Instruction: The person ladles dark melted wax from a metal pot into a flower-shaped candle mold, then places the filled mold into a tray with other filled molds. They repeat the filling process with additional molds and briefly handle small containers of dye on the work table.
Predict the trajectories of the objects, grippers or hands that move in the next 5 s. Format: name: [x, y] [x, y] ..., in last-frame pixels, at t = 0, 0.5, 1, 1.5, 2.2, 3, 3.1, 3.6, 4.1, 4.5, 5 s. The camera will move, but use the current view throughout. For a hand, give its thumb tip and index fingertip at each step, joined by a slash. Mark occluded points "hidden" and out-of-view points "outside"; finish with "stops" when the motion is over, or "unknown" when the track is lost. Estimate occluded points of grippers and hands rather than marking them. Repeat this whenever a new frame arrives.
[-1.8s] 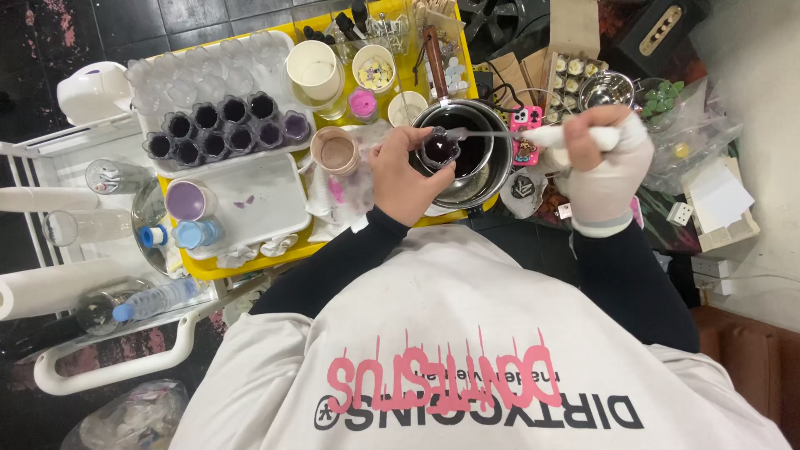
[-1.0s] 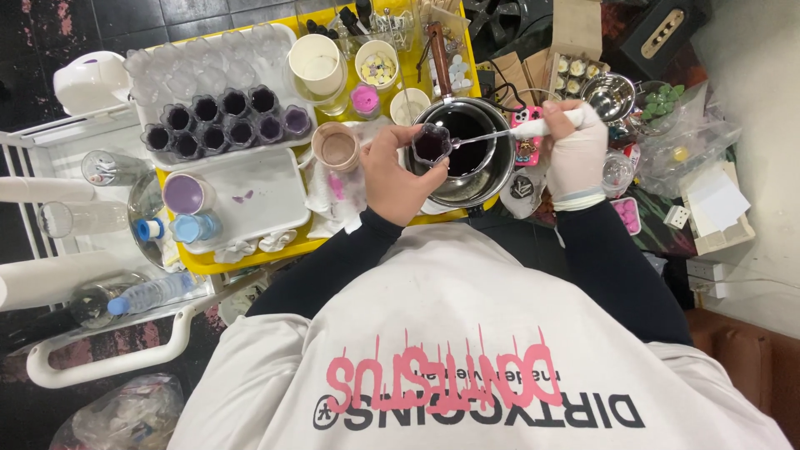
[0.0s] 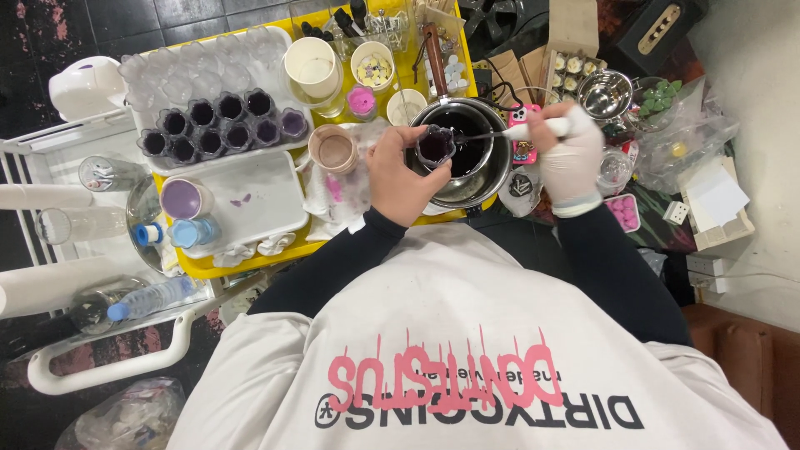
long metal spoon with white handle: [510, 132] [512, 133] [507, 143] [509, 132] [538, 128] [512, 137] [503, 142] [523, 131] [511, 155] [511, 135] [515, 132]
right hand: [535, 112]/[538, 119] [549, 108]/[546, 113] [548, 134]/[551, 136] [534, 118]/[538, 123] [589, 108]/[587, 114] [538, 120]/[542, 127] [520, 124]/[523, 129] [564, 110]/[559, 117] [538, 155]/[546, 157] [537, 118]/[540, 122] [553, 111]/[549, 114]

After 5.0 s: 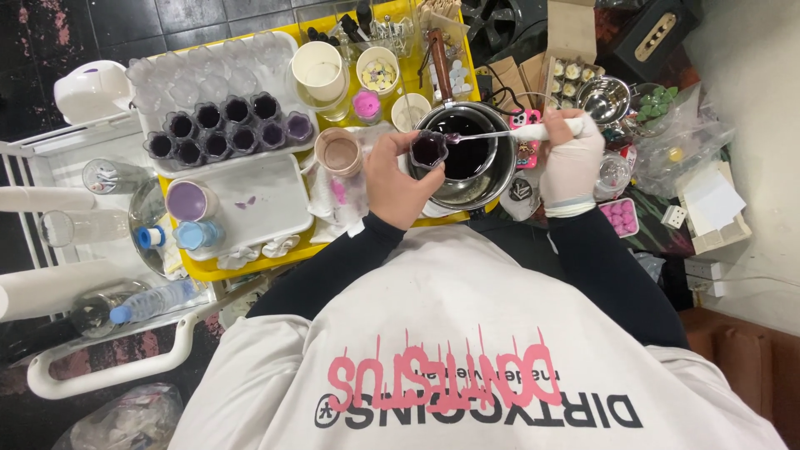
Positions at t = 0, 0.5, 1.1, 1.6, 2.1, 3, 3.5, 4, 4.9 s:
long metal spoon with white handle: [512, 132] [505, 146] [503, 134] [524, 126] [502, 150] [515, 129] [497, 150] [475, 163] [471, 177]
right hand: [550, 111]/[547, 115] [546, 131]/[546, 134] [520, 116]/[523, 118] [565, 103]/[564, 108] [527, 154]/[534, 153] [555, 108]/[552, 114] [523, 141]/[529, 140] [481, 191]/[484, 172] [492, 207]/[486, 195]

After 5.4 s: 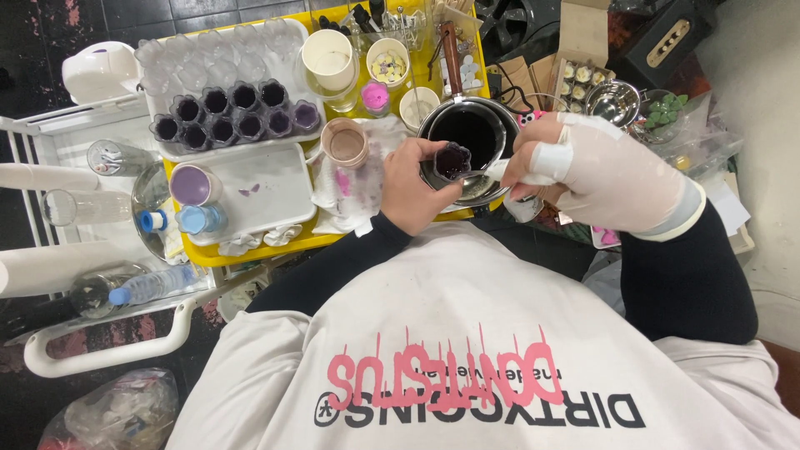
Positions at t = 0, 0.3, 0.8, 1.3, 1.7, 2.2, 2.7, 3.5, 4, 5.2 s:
flower-shaped candle mold: [451, 161] [452, 163] [455, 164] [454, 164] [456, 164] [456, 162] [454, 161] [438, 151] stops
long metal spoon with white handle: [492, 171] [496, 171] [496, 167] [488, 184] [499, 162] [517, 158] [512, 156] [545, 139] [508, 200] [524, 130]
left hand: [456, 183]/[440, 150] [457, 185]/[442, 150] [460, 186]/[444, 152] [459, 186]/[445, 151] [461, 186]/[445, 150] [459, 184]/[444, 150] [459, 182]/[442, 148] [447, 168]/[426, 139] [445, 168]/[424, 139] [442, 167]/[419, 138]
right hand: [524, 194]/[513, 181] [533, 191]/[515, 180] [542, 184]/[515, 172] [514, 218]/[504, 205] [532, 205]/[518, 187] [531, 170]/[545, 155] [520, 173]/[532, 159] [590, 133]/[588, 136] [510, 227]/[513, 220] [561, 112]/[559, 115]

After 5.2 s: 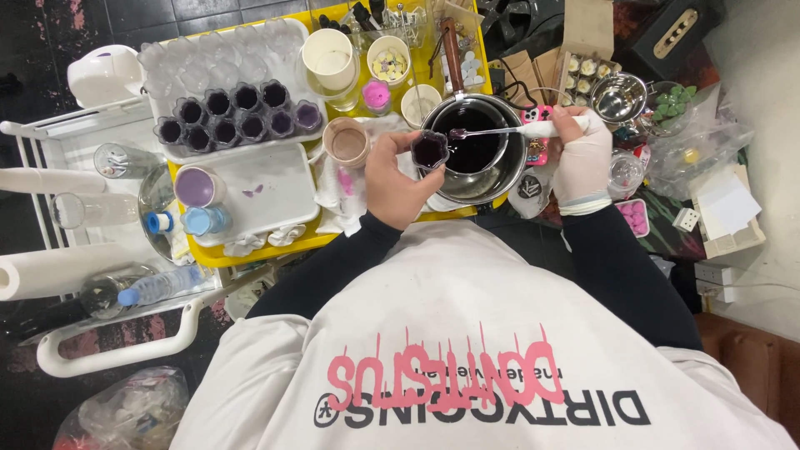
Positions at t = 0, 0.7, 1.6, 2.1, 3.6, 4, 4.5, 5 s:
flower-shaped candle mold: [429, 150] [454, 142] [435, 144] [447, 143] [445, 147] [443, 146] [440, 146] [450, 144]
long metal spoon with white handle: [520, 129] [524, 145] [520, 128] [521, 137] [511, 148] [533, 127] [520, 130] [522, 141]
left hand: [438, 167]/[414, 138] [464, 161]/[442, 130] [443, 159]/[421, 133] [457, 160]/[435, 128] [454, 164]/[432, 135] [451, 163]/[431, 135] [449, 162]/[429, 133] [458, 163]/[437, 132]
right hand: [558, 110]/[555, 113] [561, 143]/[565, 142] [555, 111]/[553, 117] [569, 125]/[569, 126] [556, 143]/[557, 143] [571, 114]/[574, 117] [553, 113]/[552, 116] [571, 130]/[571, 132]

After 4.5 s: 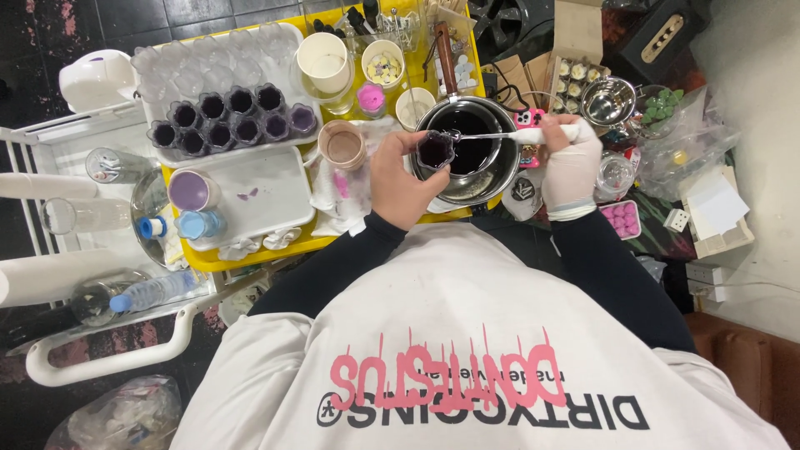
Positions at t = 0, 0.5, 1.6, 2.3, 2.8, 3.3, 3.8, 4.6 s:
long metal spoon with white handle: [512, 135] [515, 145] [537, 129] [518, 136] [513, 134] [507, 153] [510, 136] [537, 136]
right hand: [544, 119]/[543, 122] [562, 135]/[561, 137] [584, 114]/[580, 122] [554, 120]/[554, 123] [552, 118]/[548, 125] [551, 144]/[551, 146] [541, 124]/[543, 126] [585, 121]/[584, 126]

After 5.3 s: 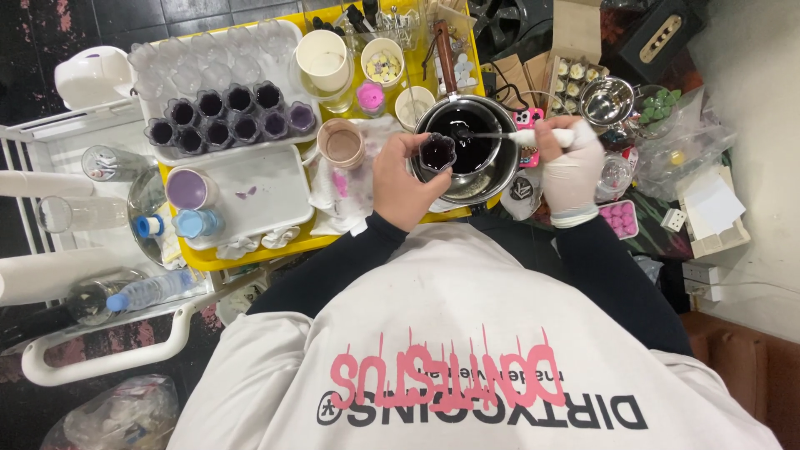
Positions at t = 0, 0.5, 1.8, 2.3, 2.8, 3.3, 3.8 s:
right hand: [544, 124]/[546, 127] [569, 117]/[565, 124] [538, 122]/[538, 126] [556, 141]/[557, 140] [541, 121]/[544, 123] [561, 114]/[558, 120] [545, 146]/[547, 144]

